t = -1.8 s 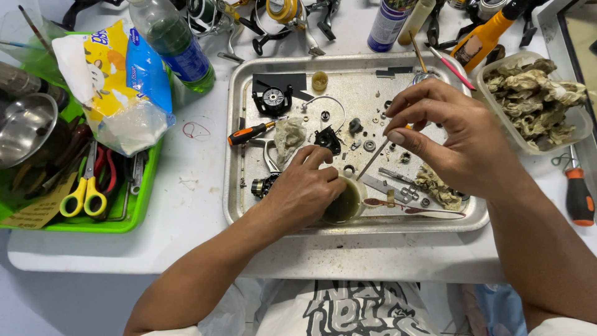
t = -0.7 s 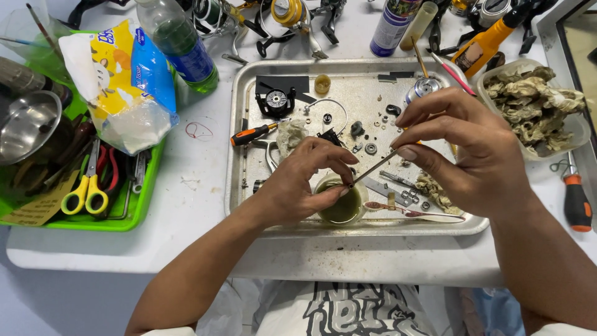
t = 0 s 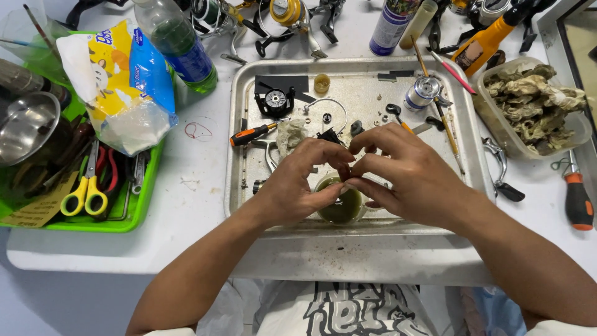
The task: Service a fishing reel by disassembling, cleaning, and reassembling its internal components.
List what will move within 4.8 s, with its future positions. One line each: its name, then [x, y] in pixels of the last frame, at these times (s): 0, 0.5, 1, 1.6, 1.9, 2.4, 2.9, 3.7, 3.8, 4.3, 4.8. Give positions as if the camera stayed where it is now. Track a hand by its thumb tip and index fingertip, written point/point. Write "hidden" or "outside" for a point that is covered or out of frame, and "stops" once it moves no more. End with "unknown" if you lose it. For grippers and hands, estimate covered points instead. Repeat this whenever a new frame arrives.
thin steel reel shaft: [369, 170] [364, 174] [358, 177] [361, 182] [359, 179] [400, 155] [371, 156] [386, 166] [393, 184] [375, 164] [345, 128]
small brass pinion tube: hidden hidden hidden hidden hidden [353, 179] [349, 177] [355, 191] [357, 201] [342, 191] [322, 169]
crumpled white tissue: [291, 136] [291, 136] [291, 136] [291, 136] [291, 136] [291, 136] [291, 136] [291, 136] [291, 136] [286, 142] [329, 109]
left hand: [344, 187]/[350, 160] [351, 195]/[353, 185] [351, 194]/[349, 181] [352, 197]/[345, 185] [347, 189]/[357, 178] [349, 190]/[346, 178] [350, 185]/[343, 174] [354, 201]/[347, 191] [361, 211]/[352, 204] [352, 199]/[341, 189] [333, 176]/[322, 169]
right hand: [348, 182]/[357, 172] [360, 183]/[362, 173] [361, 175]/[368, 164] [368, 183]/[375, 173] [368, 179]/[367, 169] [439, 136]/[442, 132] [393, 134]/[387, 130] [405, 126]/[383, 123] [399, 124]/[375, 126] [297, 143]/[286, 124] [341, 110]/[342, 105]

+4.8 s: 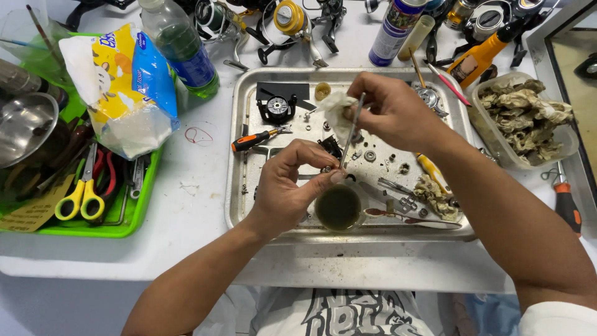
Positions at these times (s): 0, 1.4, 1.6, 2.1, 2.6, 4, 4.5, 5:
thin steel reel shaft: [353, 131] [367, 155] [376, 133] [356, 157] [348, 170] hidden [379, 121] [417, 126]
small brass pinion tube: [330, 170] [340, 174] [335, 168] [323, 152] [323, 155] hidden [324, 151] [345, 172]
crumpled white tissue: [338, 112] [384, 130] [357, 159] [351, 174] [344, 181] [350, 180] [397, 143] [432, 148]
left hand: [340, 176]/[330, 170] [351, 181]/[343, 175] [347, 180]/[334, 172] [334, 160]/[321, 155] [334, 160]/[322, 156] [337, 169]/[322, 169] [331, 160]/[324, 154] [349, 181]/[349, 164]
right hand: [346, 114]/[347, 109] [380, 143]/[379, 137] [347, 169]/[346, 167] [358, 177]/[369, 175] [353, 186]/[360, 182] [353, 187]/[360, 187] [401, 161]/[420, 168] [438, 158]/[450, 165]

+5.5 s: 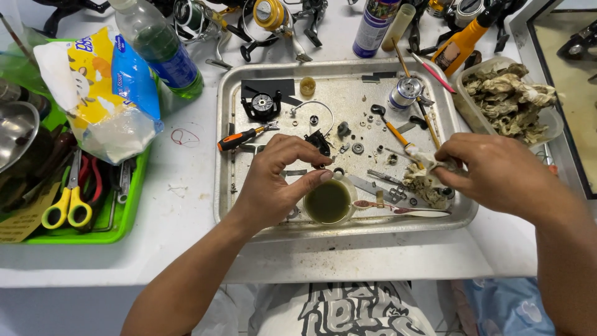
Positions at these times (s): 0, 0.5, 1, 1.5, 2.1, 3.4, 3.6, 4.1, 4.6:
thin steel reel shaft: [390, 160] [383, 195] [384, 195] hidden hidden hidden hidden hidden hidden
small brass pinion tube: [323, 168] [328, 174] [342, 180] [327, 175] hidden hidden hidden hidden hidden
crumpled white tissue: [427, 162] [400, 184] [383, 151] [334, 164] [336, 170] [329, 179] [324, 165] [327, 175] [324, 182]
left hand: [328, 176]/[326, 164] [331, 181]/[331, 167] [336, 186]/[333, 173] [334, 183]/[330, 168] [326, 170]/[324, 162] [322, 164]/[326, 177] [328, 168]/[327, 154] [321, 175]/[317, 172] [315, 172]/[315, 159]
right hand: [434, 174]/[440, 167] [412, 193]/[418, 190] [395, 168]/[383, 152] [335, 176]/[336, 186] [338, 172]/[337, 159] [339, 169]/[335, 169] [346, 155]/[339, 163] [334, 169]/[328, 158] [331, 180]/[328, 167]

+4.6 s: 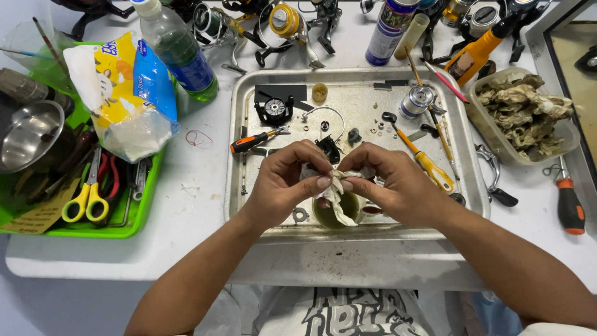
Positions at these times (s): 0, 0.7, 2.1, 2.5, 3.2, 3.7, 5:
small brass pinion tube: hidden hidden hidden hidden [343, 180] [344, 171] [353, 171]
crumpled white tissue: [336, 189] [334, 176] [340, 177] [340, 171] [346, 184] [334, 180] [330, 188]
left hand: [327, 178]/[328, 165] [349, 214]/[336, 137] [334, 177]/[341, 150] [330, 176]/[325, 157] [334, 174]/[336, 170] [341, 183]/[339, 155] [339, 175]/[340, 155]
right hand: [343, 187]/[340, 174] [356, 166]/[336, 152] [353, 185]/[337, 159] [353, 179]/[348, 160] [349, 195]/[339, 179] [354, 185]/[344, 175] [359, 158]/[347, 155]

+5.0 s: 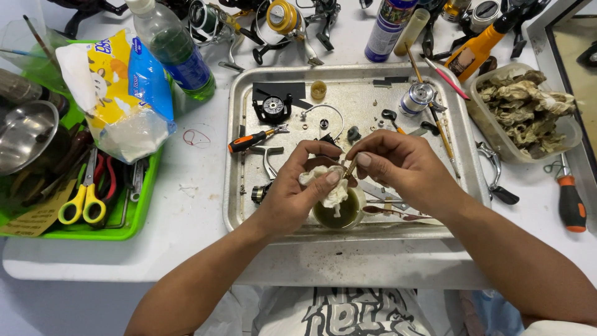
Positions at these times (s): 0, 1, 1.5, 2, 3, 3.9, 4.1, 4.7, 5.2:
small brass pinion tube: [351, 168] [338, 152] [321, 142] [325, 142] [332, 149] stops
crumpled white tissue: [328, 185] [298, 171] [284, 164] [285, 168] [293, 168] [293, 171] stops
left hand: [337, 172]/[338, 152] [327, 162]/[334, 165] [310, 153]/[316, 158] [316, 159]/[316, 160] [323, 160]/[326, 161] [324, 162]/[329, 163] [323, 163]/[328, 164] [325, 168]/[326, 165] [325, 169]/[326, 165]
right hand: [357, 154]/[345, 152] [388, 121]/[384, 121] [403, 135]/[402, 129] [422, 156]/[420, 145] [396, 202]/[393, 199] [400, 209]/[388, 205] [396, 208]/[386, 208] [444, 142]/[435, 127] [435, 148]/[434, 139]

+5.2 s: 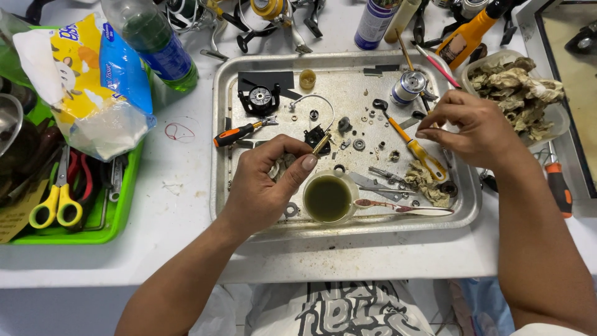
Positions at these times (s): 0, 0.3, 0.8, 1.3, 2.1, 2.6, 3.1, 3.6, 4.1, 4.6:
small brass pinion tube: [321, 145] [322, 147] [330, 152] [335, 152] [334, 150] [333, 151] [333, 151] [334, 151] [341, 156] [346, 163]
crumpled white tissue: [280, 167] [281, 167] [290, 170] [294, 170] [293, 170] [292, 170] [292, 171] [292, 170] [300, 175] [307, 178]
small gray sandpaper strip: [409, 122] [409, 122] [409, 122] [409, 122] [409, 122] [406, 126] [407, 124] [407, 129] [384, 160] [352, 159]
left hand: [314, 162]/[315, 157] [315, 162]/[317, 159] [323, 167]/[324, 163] [325, 167]/[328, 164] [324, 167]/[327, 164] [324, 168]/[327, 165] [324, 166]/[327, 164] [324, 166]/[327, 163] [332, 169]/[335, 167] [341, 176]/[343, 171]
right hand: [424, 138]/[423, 129] [419, 157]/[412, 139] [412, 156]/[401, 133] [410, 149]/[392, 127] [412, 132]/[409, 111] [411, 136]/[415, 123] [412, 132]/[415, 120] [407, 134]/[416, 132] [392, 151]/[379, 151] [348, 169]/[351, 167]

